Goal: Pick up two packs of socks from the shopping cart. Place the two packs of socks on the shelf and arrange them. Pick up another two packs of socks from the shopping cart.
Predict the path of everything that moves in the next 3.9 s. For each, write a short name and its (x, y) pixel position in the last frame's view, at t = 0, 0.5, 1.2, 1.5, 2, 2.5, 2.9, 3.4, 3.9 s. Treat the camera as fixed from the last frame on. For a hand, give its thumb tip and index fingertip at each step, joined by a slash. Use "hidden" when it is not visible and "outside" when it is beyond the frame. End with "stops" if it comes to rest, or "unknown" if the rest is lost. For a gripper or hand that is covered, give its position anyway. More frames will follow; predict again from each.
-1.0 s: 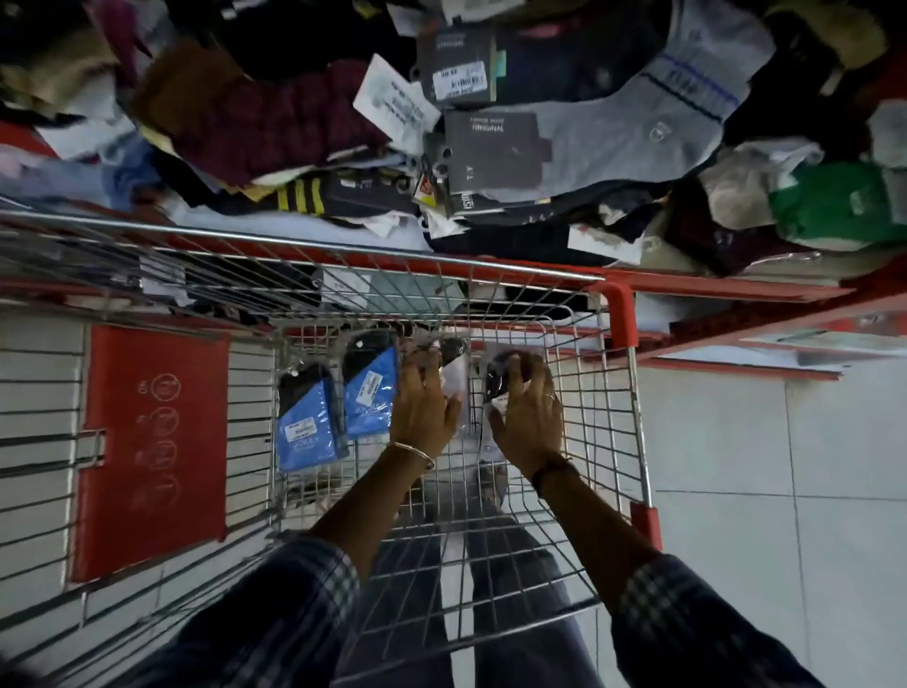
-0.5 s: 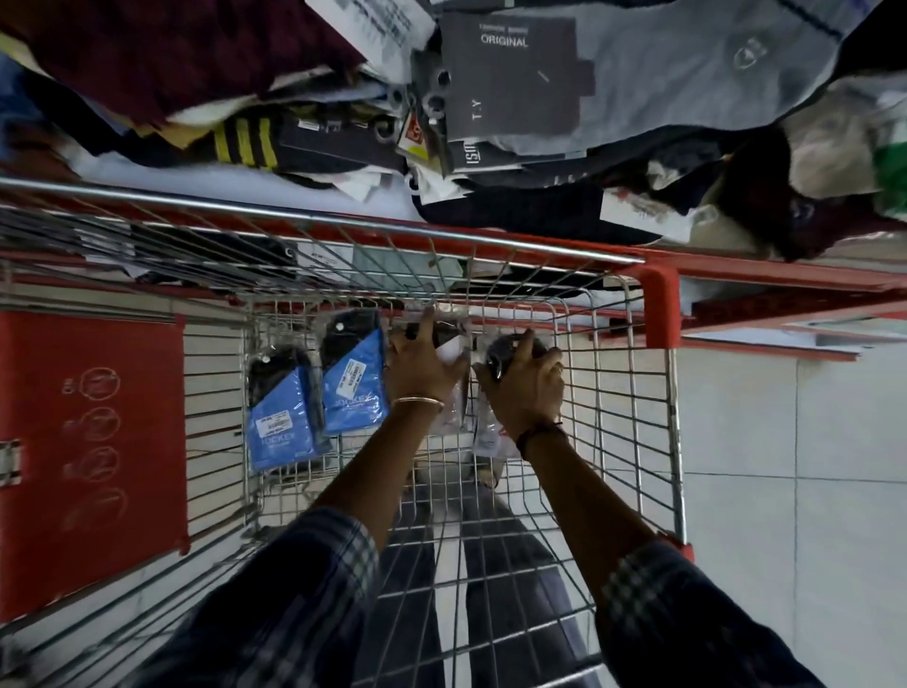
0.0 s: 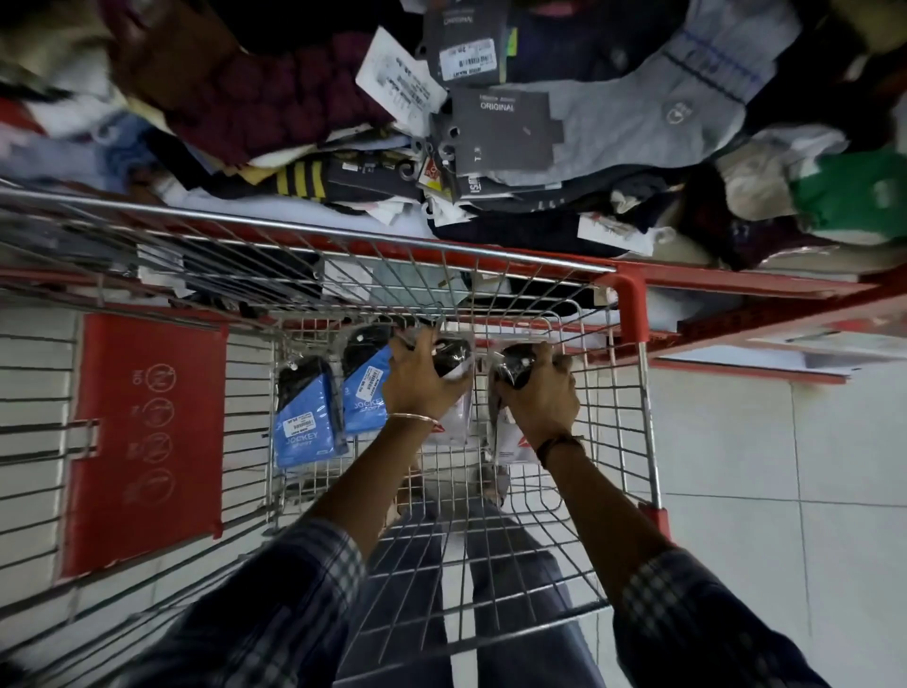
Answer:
grey and black Reebok sock pack: (446, 386) (453, 366) hidden hidden hidden hidden hidden hidden hidden
grey and black Reebok sock pack: (520, 399) (584, 365) hidden hidden hidden hidden hidden hidden hidden
left hand: (475, 374)/(433, 343) (504, 349)/(425, 282) unknown
right hand: (493, 379)/(535, 354) (549, 348)/(629, 290) unknown

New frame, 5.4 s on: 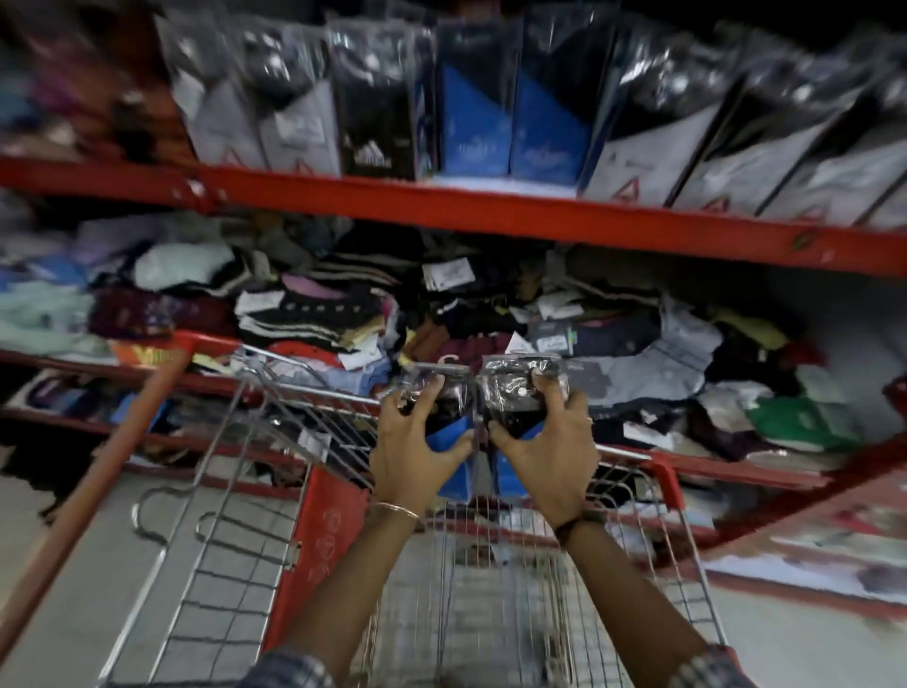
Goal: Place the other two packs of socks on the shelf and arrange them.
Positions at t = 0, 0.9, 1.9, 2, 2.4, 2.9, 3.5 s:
blue and black Jockey sock pack: (439, 433) (453, 87) (471, 102) (470, 104) (467, 111) stops
blue and black Jockey sock pack: (519, 426) (614, 72) (561, 116) (560, 115) (550, 122) stops
left hand: (471, 432)/(437, 374) (506, 134)/(449, 59) (505, 181)/(487, 119) (503, 186)/(486, 121) (647, 188)/(655, 114) (715, 181)/(755, 109) (720, 187)/(751, 109)
right hand: (486, 422)/(535, 375) (548, 86)/(659, 31) (526, 182)/(533, 140) (529, 179)/(535, 146) (689, 184)/(715, 126) (762, 171)/(829, 98) (766, 176)/(832, 101)

